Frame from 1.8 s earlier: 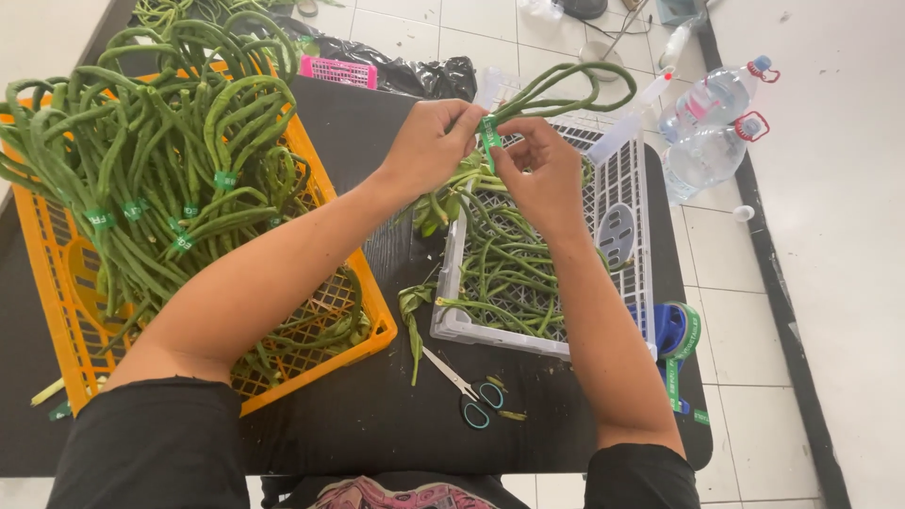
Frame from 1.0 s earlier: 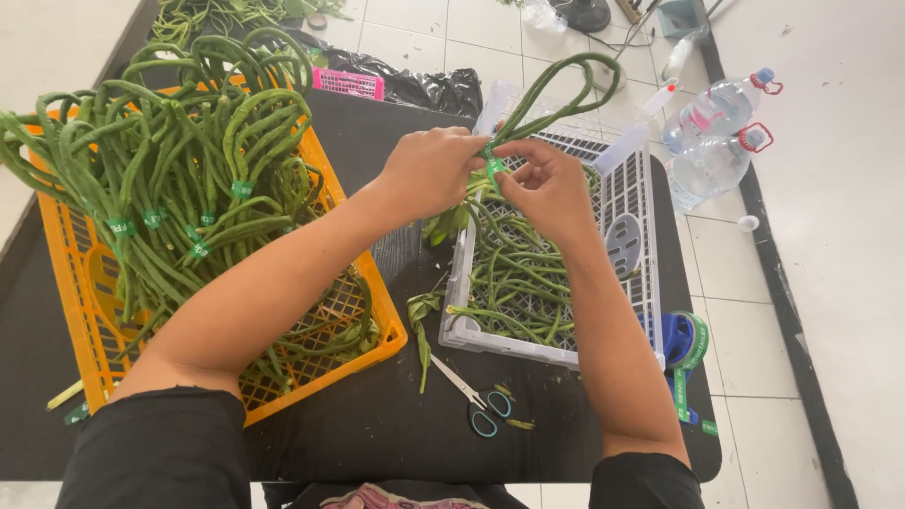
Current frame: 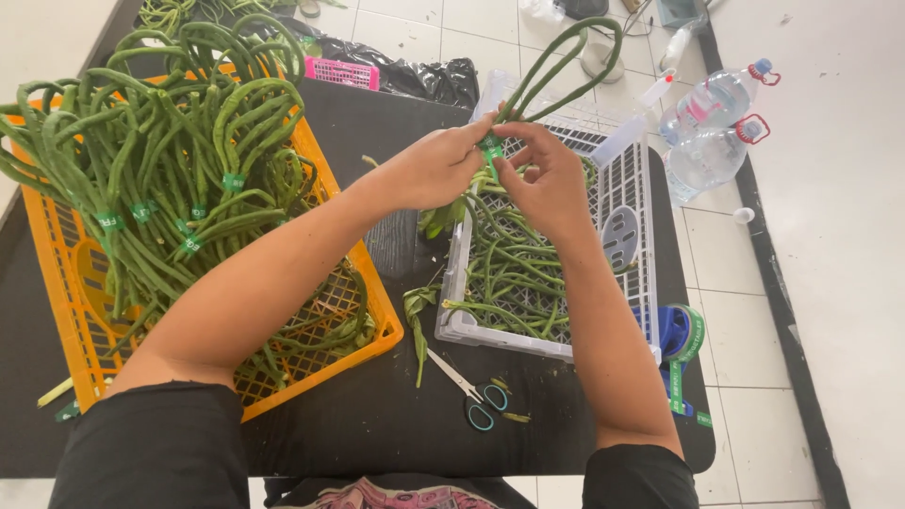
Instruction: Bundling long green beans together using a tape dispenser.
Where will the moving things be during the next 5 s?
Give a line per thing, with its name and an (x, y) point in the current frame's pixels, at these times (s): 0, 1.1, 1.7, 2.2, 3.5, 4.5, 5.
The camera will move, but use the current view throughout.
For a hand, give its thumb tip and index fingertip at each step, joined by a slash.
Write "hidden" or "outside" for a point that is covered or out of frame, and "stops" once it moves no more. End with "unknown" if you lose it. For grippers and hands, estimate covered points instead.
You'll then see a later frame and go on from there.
large looped bundle of long beans: (503, 119) (513, 134) (515, 131) (515, 125) (518, 137) (518, 152) (497, 130)
left hand: (472, 159)/(490, 126) (482, 153)/(507, 149) (478, 157)/(499, 131) (490, 142)/(513, 145) (497, 170)/(510, 149) (515, 186)/(515, 217) (497, 147)/(447, 186)
right hand: (500, 166)/(499, 133) (512, 161)/(514, 115) (510, 164)/(530, 94) (516, 147)/(545, 82) (506, 153)/(563, 85) (513, 161)/(636, 87) (534, 156)/(506, 116)

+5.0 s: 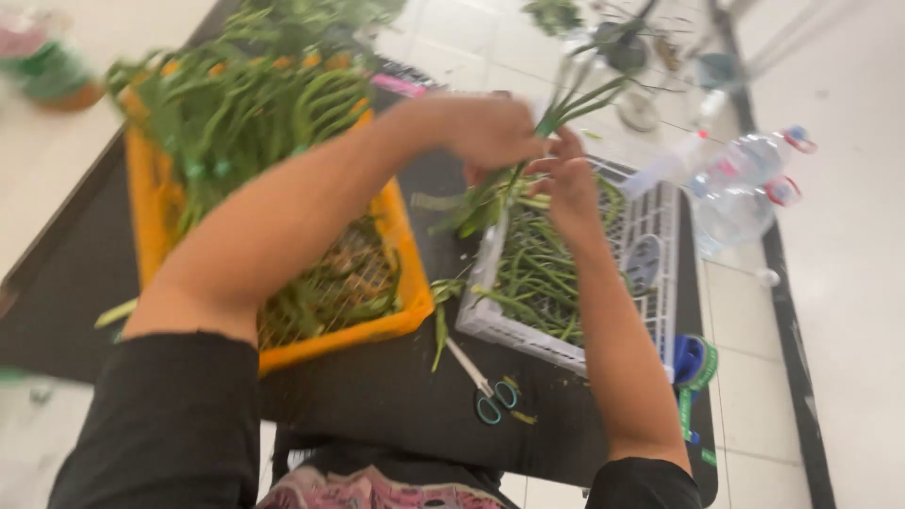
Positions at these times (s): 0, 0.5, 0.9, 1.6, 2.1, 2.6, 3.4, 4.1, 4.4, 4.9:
large looped bundle of long beans: (543, 130) (270, 210) (263, 202) (250, 187) stops
small folded bundle of long beans: hidden hidden hidden (562, 224) (576, 178) (581, 164) (538, 142) (576, 155) (566, 145) (566, 166)
left hand: (543, 142)/(492, 173) (246, 193)/(242, 204) (398, 211)/(347, 213) (563, 237)/(548, 215) (565, 186)/(559, 185) (571, 176)/(564, 191) (547, 140)/(554, 152) (564, 168)/(571, 179) (563, 155)/(559, 163) (564, 173)/(548, 173)
right hand: (572, 162)/(548, 127) (638, 103)/(617, 106) (527, 267)/(531, 242) (556, 237)/(573, 239) (580, 183)/(583, 172) (612, 147)/(626, 129) (526, 242)/(537, 246) (670, 128)/(652, 118) (606, 146)/(611, 177) (581, 156)/(589, 187)

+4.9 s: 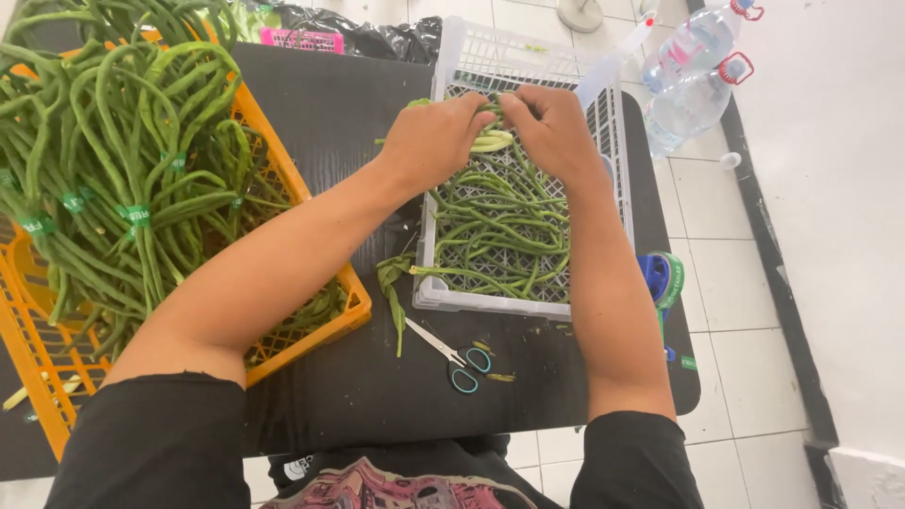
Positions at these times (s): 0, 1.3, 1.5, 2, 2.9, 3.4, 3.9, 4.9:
small folded bundle of long beans: (491, 107) (489, 100) (485, 106) (473, 97) (478, 101) (486, 101) (496, 121) (594, 200)
left hand: (491, 116)/(476, 119) (476, 94)/(480, 126) (482, 94)/(487, 129) (466, 79)/(464, 118) (473, 83)/(466, 123) (492, 108)/(479, 139) (508, 149)/(495, 153) (600, 216)/(547, 230)
right hand: (503, 93)/(520, 128) (503, 77)/(501, 82) (502, 81)/(501, 80) (502, 78)/(493, 65) (486, 145)/(489, 130) (489, 118)/(495, 86) (506, 115)/(515, 99) (685, 330)/(694, 322)

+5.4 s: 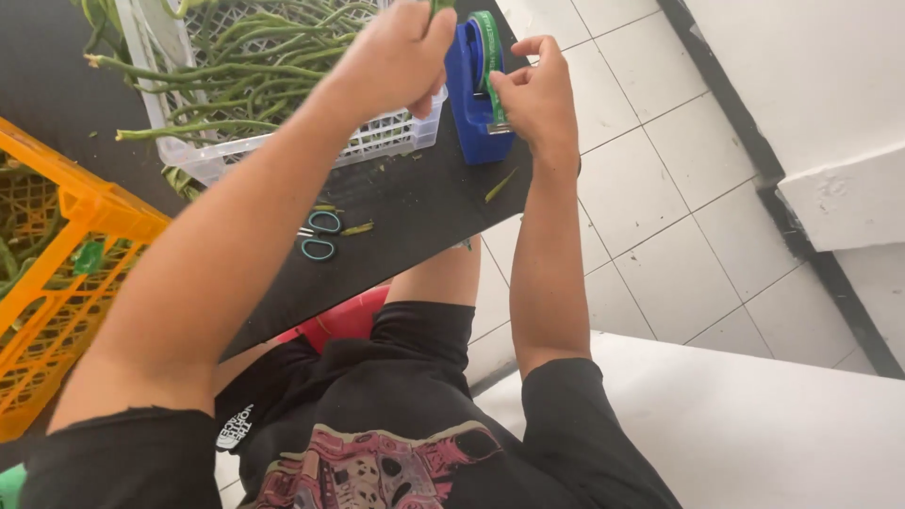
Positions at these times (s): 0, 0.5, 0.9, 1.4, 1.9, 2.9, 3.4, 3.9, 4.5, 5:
small folded bundle of long beans: (436, 14) (446, 79) (398, 117) (368, 155) (369, 215) (281, 249) (284, 257) (273, 248) (228, 267) (237, 261)
strip of green printed tape: (498, 105) (509, 151) (504, 149) (502, 150) (374, 226) (276, 259) (279, 259) (290, 279) (235, 289) (244, 281)
left hand: (448, 25)/(432, 92) (464, 79)/(434, 135) (399, 114)/(405, 149) (367, 161)/(376, 175) (366, 225)/(375, 241) (261, 282)/(276, 235) (261, 283)/(190, 222) (248, 288)/(262, 260) (193, 297)/(196, 266) (230, 301)/(215, 261)
right hand: (495, 79)/(513, 60) (510, 144)/(522, 141) (502, 138)/(504, 144) (501, 160)/(501, 163) (384, 227)/(384, 221) (282, 261)/(331, 158) (289, 257)/(298, 239) (285, 250)/(280, 236) (246, 296)/(240, 251) (237, 292)/(231, 242)

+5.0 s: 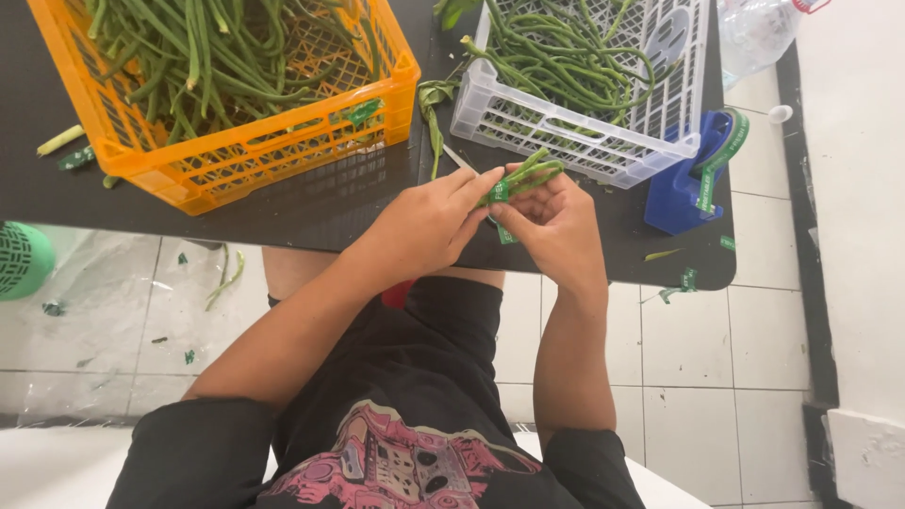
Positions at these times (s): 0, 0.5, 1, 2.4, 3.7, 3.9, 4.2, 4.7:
small folded bundle of long beans: (509, 184) (486, 177) (512, 199) (493, 194) (411, 206) (402, 206) (398, 146) outside
strip of green printed tape: (501, 202) (483, 200) (503, 214) (485, 197) (404, 209) (391, 216) (394, 147) hidden
left hand: (484, 211)/(498, 174) (465, 196)/(465, 173) (484, 199)/(488, 218) (472, 203)/(484, 182) (416, 231)/(385, 246) (406, 234)/(386, 267) (413, 168)/(392, 233) outside
right hand: (487, 208)/(506, 167) (479, 219)/(495, 165) (499, 232)/(514, 184) (482, 212)/(511, 148) (403, 229)/(455, 126) (398, 245)/(436, 122) (427, 208)/(456, 91) outside

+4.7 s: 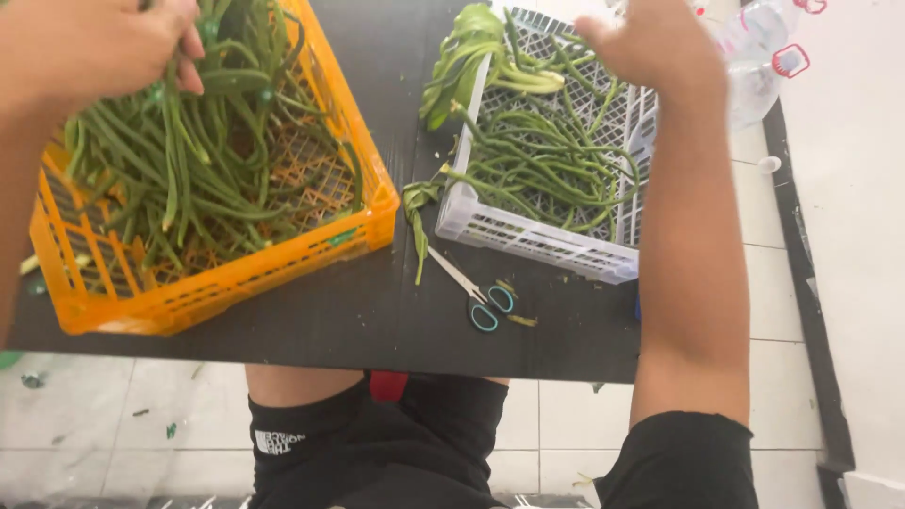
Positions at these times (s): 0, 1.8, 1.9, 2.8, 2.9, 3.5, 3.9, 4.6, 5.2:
thin bunch of long beans: hidden hidden (713, 125) (535, 358) (502, 361) (440, 372) (448, 375) (602, 339) (595, 321)
left hand: (192, 5)/(195, 64) (589, 131)/(612, 81) (627, 125)/(628, 93) (519, 363)/(468, 343) (487, 370)/(441, 343) (378, 372)/(353, 361) (443, 413)/(427, 386) (599, 343)/(608, 326) (605, 330)/(586, 356)

